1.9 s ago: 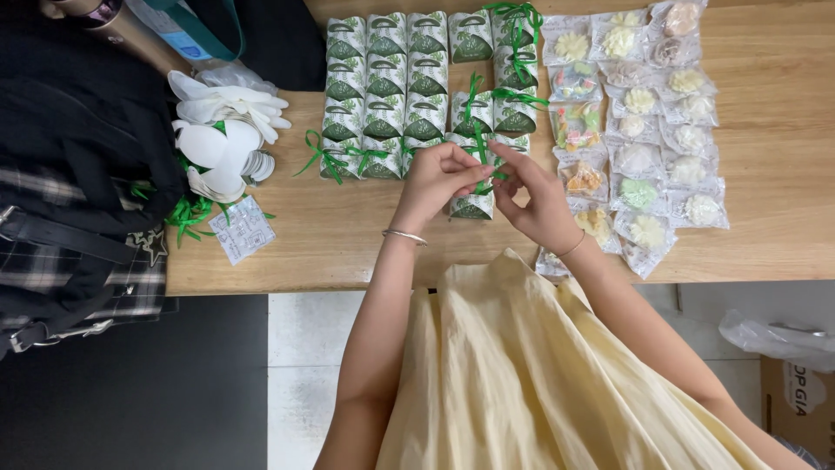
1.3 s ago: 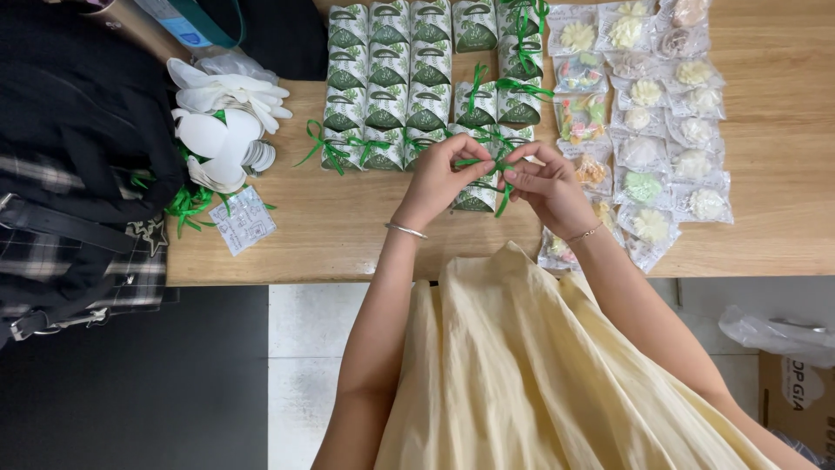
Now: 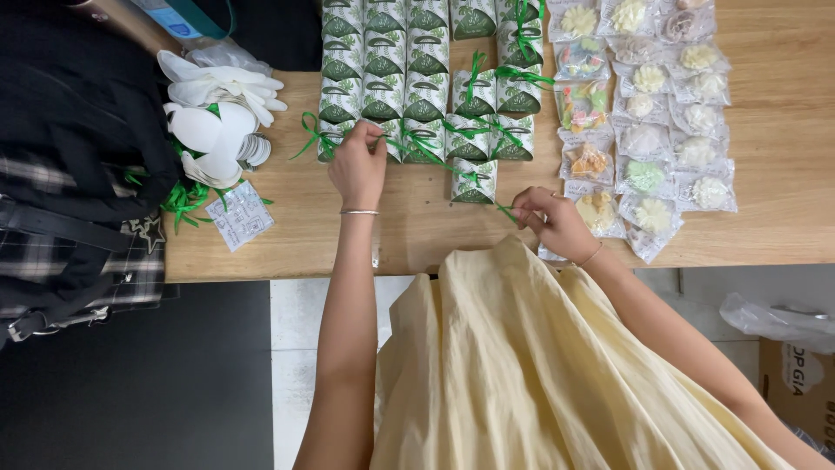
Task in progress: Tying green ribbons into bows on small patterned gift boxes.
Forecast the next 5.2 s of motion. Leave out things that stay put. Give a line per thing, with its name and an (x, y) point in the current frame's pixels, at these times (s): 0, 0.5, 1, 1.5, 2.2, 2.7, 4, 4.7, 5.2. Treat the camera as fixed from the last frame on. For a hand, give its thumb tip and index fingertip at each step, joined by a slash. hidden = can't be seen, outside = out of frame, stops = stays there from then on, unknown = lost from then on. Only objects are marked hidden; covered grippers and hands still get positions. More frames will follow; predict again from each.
green satin ribbon: (468, 179) (462, 180) (468, 182) (473, 184) (479, 178) (485, 161) (488, 176) (479, 179) (478, 175)
left hand: (382, 139)/(376, 135) (369, 131)/(364, 129) (381, 184)/(377, 179) (469, 186)/(458, 163) (447, 163)/(456, 164) (476, 168)/(477, 158) (485, 173)/(479, 173) (480, 171)/(476, 170) (472, 169)/(474, 175)
right hand: (516, 215)/(517, 214) (518, 225)/(519, 220) (519, 240)/(511, 234) (482, 210)/(496, 202) (510, 178)/(502, 180) (499, 163)/(494, 158) (489, 165)/(485, 167) (486, 175)/(482, 165) (486, 176)/(490, 160)

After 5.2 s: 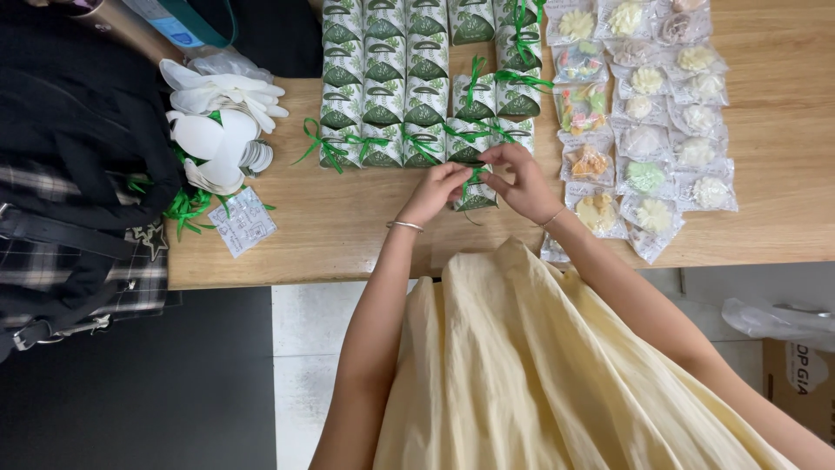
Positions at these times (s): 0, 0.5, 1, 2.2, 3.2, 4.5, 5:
green and white patterned gift box: (475, 191) (475, 191) (472, 184) (470, 184) (478, 37) (478, 57) (478, 57)
green and white patterned gift box: (472, 20) (472, 20) (472, 20) (472, 20) (472, 20) outside (488, 197)
green satin ribbon: (474, 176) (472, 178) (471, 171) (468, 174) (476, 18) (482, 41) (482, 41)
left hand: (468, 171)/(470, 177) (466, 170)/(467, 175) (446, 166)/(447, 172) (427, 207)/(432, 207) (429, 213)/(434, 214) (431, 213)/(436, 217) (429, 220)/(433, 223)
right hand: (482, 177)/(485, 161) (483, 177)/(482, 171) (511, 171)/(515, 167) (483, 183)/(484, 172) (491, 32)/(494, 21) outside (497, 196)/(487, 189)

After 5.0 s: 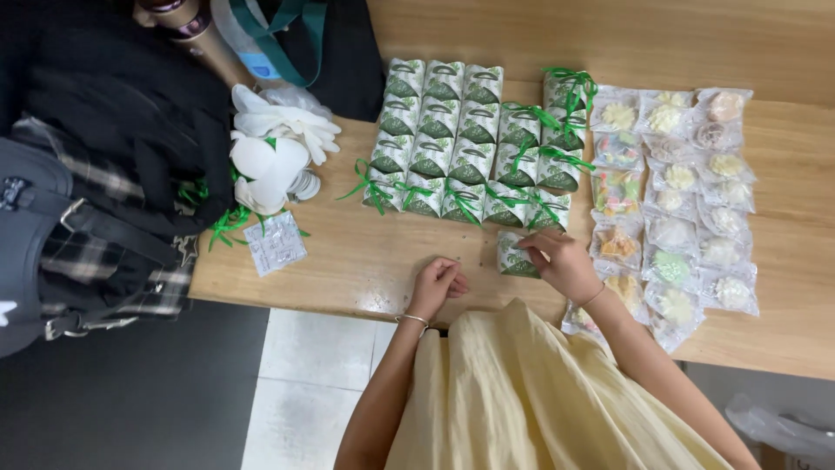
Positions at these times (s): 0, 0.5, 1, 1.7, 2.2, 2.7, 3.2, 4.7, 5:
green and white patterned gift box: (519, 253) (519, 270) (512, 267) (508, 272) (514, 274) (527, 273) (543, 273) (538, 254) (538, 254)
green satin ribbon: hidden hidden (244, 231) (297, 229) (347, 202) (575, 266) (538, 297) (536, 268) (539, 266)
left hand: (455, 266)/(459, 269) (298, 233)/(293, 227) (273, 229)/(263, 231) (304, 220)/(303, 225) (362, 170)/(358, 180) (604, 288)/(588, 282) (572, 321)/(563, 283) (539, 245)/(536, 242) (539, 250)/(537, 244)
right hand: (530, 253)/(521, 245) (531, 279)/(520, 267) (533, 271)/(523, 262) (522, 277)/(513, 271) (518, 275)/(511, 263) (544, 315)/(578, 242) (553, 310)/(545, 287) (538, 268)/(532, 274) (538, 262)/(534, 267)

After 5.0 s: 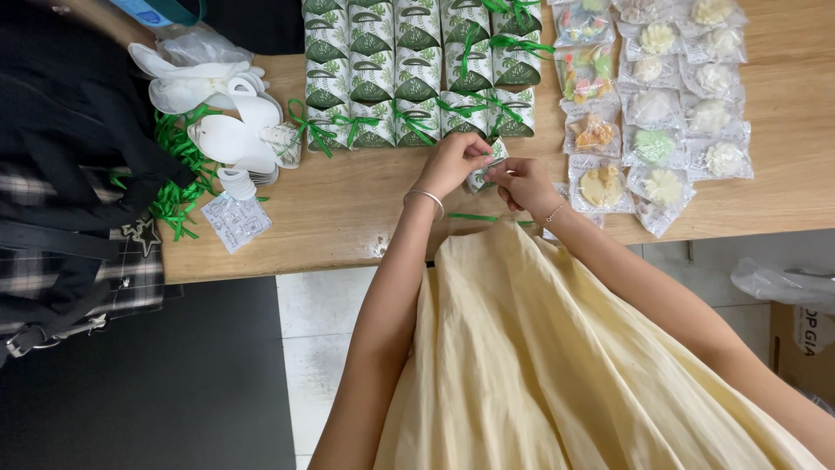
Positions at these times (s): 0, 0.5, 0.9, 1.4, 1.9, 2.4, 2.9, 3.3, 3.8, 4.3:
green and white patterned gift box: (487, 166) (487, 157) (504, 152) (514, 166) (523, 173) (524, 179) (527, 179) (529, 176) (522, 178) (518, 186)
green satin ribbon: (493, 178) (493, 154) (505, 155) (519, 158) (543, 145) (549, 136) (548, 143) (534, 137) (527, 163) (520, 177)
left hand: (490, 160)/(487, 154) (475, 106)/(464, 108) (479, 93)/(469, 98) (502, 110)/(495, 110) (545, 126)/(541, 124) (544, 168)/(542, 134) (533, 163)/(531, 140) (529, 154)/(527, 156) (525, 155)/(519, 151) (520, 158)/(522, 160)
right hand: (492, 174)/(489, 180) (525, 174)/(525, 189) (573, 169)/(573, 192) (592, 156)/(591, 172) (527, 168)/(529, 157) (542, 148)/(537, 149) (547, 148)/(541, 153) (553, 145)/(566, 113) (536, 168)/(534, 163) (529, 176)/(527, 164)

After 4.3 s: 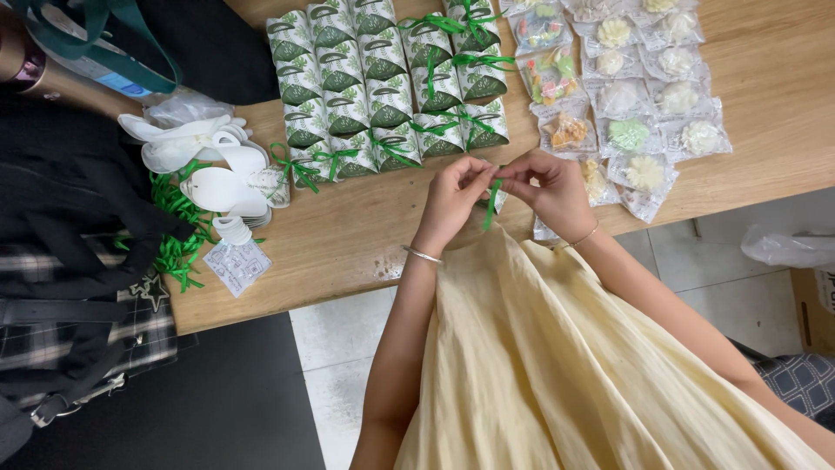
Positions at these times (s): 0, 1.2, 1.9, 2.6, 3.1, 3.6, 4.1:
green and white patterned gift box: (492, 198) (487, 184) (485, 180) (474, 183) (470, 189) (467, 189) (464, 198)
green satin ribbon: (494, 189) (491, 182) (483, 183) (484, 182) (474, 171) (465, 168) (463, 189)
left hand: (492, 171)/(495, 173) (391, 178)/(386, 185) (469, 184)/(463, 151) (447, 178)/(458, 181) (463, 178)/(465, 168) (461, 174)/(455, 170) (461, 186)/(460, 177)
right hand: (502, 188)/(499, 176) (585, 175)/(586, 184) (508, 202)/(516, 185) (511, 187)/(508, 192) (484, 159)/(473, 156) (473, 163)/(476, 155) (470, 185)/(461, 182)

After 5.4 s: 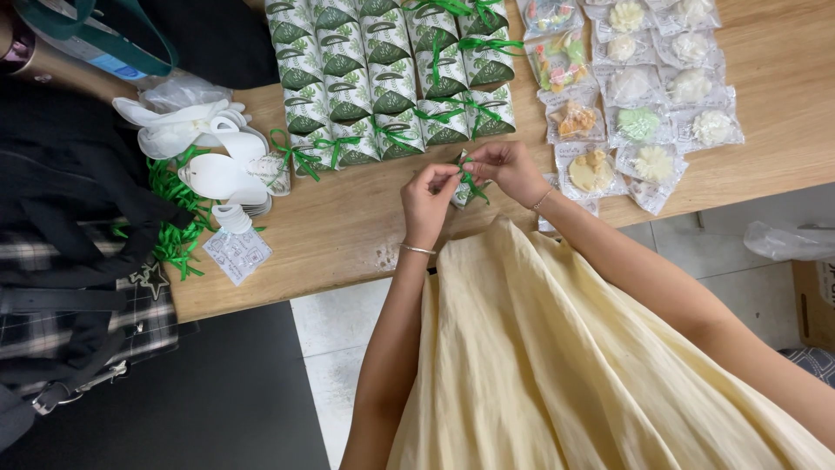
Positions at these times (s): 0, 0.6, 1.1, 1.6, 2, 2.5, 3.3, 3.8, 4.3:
left hand: (457, 175)/(455, 169) (462, 186)/(464, 176) (459, 195)/(460, 172) (464, 198)/(461, 175) (453, 191)/(458, 173) (451, 165)/(452, 159) (450, 167)/(449, 166) stops
right hand: (468, 169)/(467, 165) (469, 168)/(468, 165) (479, 169)/(472, 168) (469, 174)/(463, 168) (469, 176)/(463, 166) (471, 174)/(466, 165) (470, 175)/(468, 167) (464, 181)/(470, 171) (481, 165)/(483, 160)

